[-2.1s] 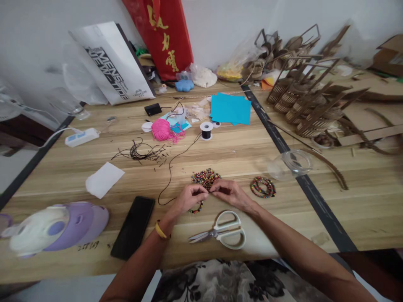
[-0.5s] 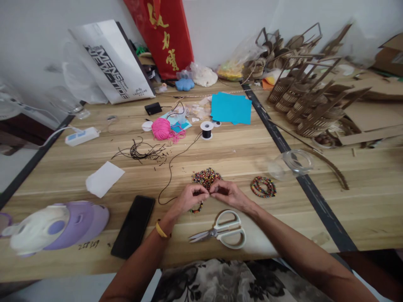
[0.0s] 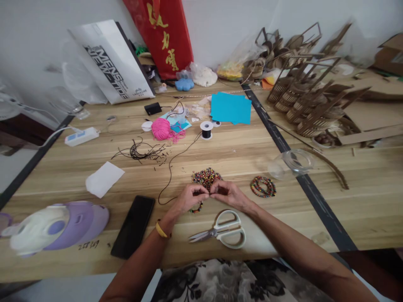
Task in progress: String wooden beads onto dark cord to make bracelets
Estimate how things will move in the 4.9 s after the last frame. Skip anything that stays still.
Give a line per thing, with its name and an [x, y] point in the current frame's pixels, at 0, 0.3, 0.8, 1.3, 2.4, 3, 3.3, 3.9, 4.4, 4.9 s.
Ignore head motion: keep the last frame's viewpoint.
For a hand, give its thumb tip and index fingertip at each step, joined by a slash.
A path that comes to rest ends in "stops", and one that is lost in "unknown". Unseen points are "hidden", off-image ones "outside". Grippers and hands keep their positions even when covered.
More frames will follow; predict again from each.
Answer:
left hand: [209, 196]/[208, 198] [209, 197]/[209, 198] [207, 195]/[209, 194] [210, 197]/[210, 194] [198, 190]/[197, 192] [199, 191]/[198, 192] [204, 191]/[201, 193] [207, 194]/[205, 196] [207, 194]/[206, 196] [208, 197]/[209, 198]
right hand: [210, 196]/[212, 195] [211, 195]/[212, 196] [212, 193]/[213, 195] [211, 194]/[212, 197] [220, 180]/[220, 183] [226, 175]/[226, 177] [225, 179]/[225, 180] [224, 181]/[222, 182] [217, 190]/[216, 190] [210, 196]/[211, 196]

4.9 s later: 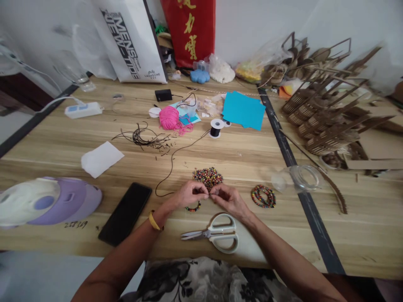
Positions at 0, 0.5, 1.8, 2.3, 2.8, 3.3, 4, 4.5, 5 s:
right hand: [211, 197]/[211, 196] [211, 197]/[211, 196] [210, 198]/[210, 198] [209, 201]/[210, 201] [212, 198]/[210, 199] [216, 193]/[214, 192] [225, 190]/[224, 189] stops

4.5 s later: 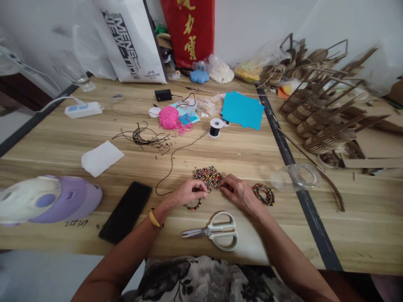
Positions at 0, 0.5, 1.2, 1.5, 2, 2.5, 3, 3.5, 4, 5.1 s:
right hand: [223, 188]/[220, 188] [223, 187]/[221, 189] [211, 196]/[213, 196] [211, 195]/[213, 196] [212, 193]/[212, 193] [212, 193]/[211, 193] [212, 194]/[212, 194] [212, 195]/[212, 195] stops

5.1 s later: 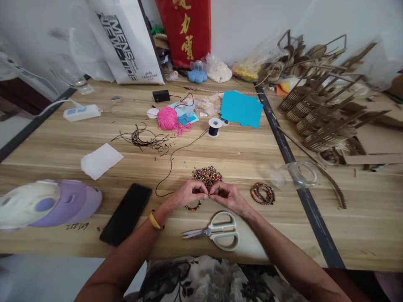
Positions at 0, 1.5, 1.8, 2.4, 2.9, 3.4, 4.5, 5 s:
left hand: [208, 197]/[207, 197] [206, 200]/[207, 194] [211, 204]/[211, 190] [212, 197]/[207, 197] stops
right hand: [210, 196]/[212, 198] [215, 194]/[213, 197] [212, 200]/[210, 201] [213, 196]/[211, 198] [213, 194]/[212, 196] [227, 173]/[227, 177] [216, 178]/[212, 177] [209, 176]/[208, 177]

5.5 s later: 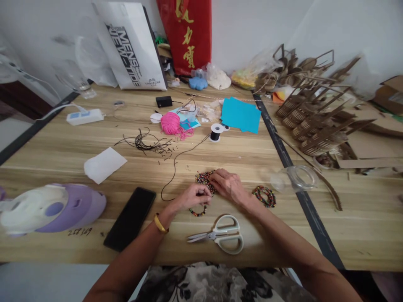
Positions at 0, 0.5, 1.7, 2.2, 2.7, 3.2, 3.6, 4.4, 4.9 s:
right hand: [212, 181]/[212, 183] [216, 192]/[216, 193] [216, 193]/[215, 194] [215, 194]/[215, 194] [214, 195]/[214, 196] [214, 197]/[215, 197] [215, 198]/[215, 198] stops

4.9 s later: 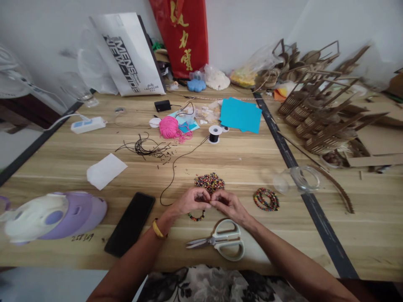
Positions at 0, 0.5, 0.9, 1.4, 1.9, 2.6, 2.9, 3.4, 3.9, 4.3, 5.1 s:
right hand: [212, 203]/[213, 205] [211, 205]/[212, 208] [213, 202]/[215, 206] [214, 201]/[216, 205] [214, 203]/[215, 205] [213, 202]/[215, 205] [213, 202]/[214, 205] [230, 181]/[231, 181] [218, 197]/[215, 198] [214, 199]/[212, 200] [213, 201]/[213, 202]

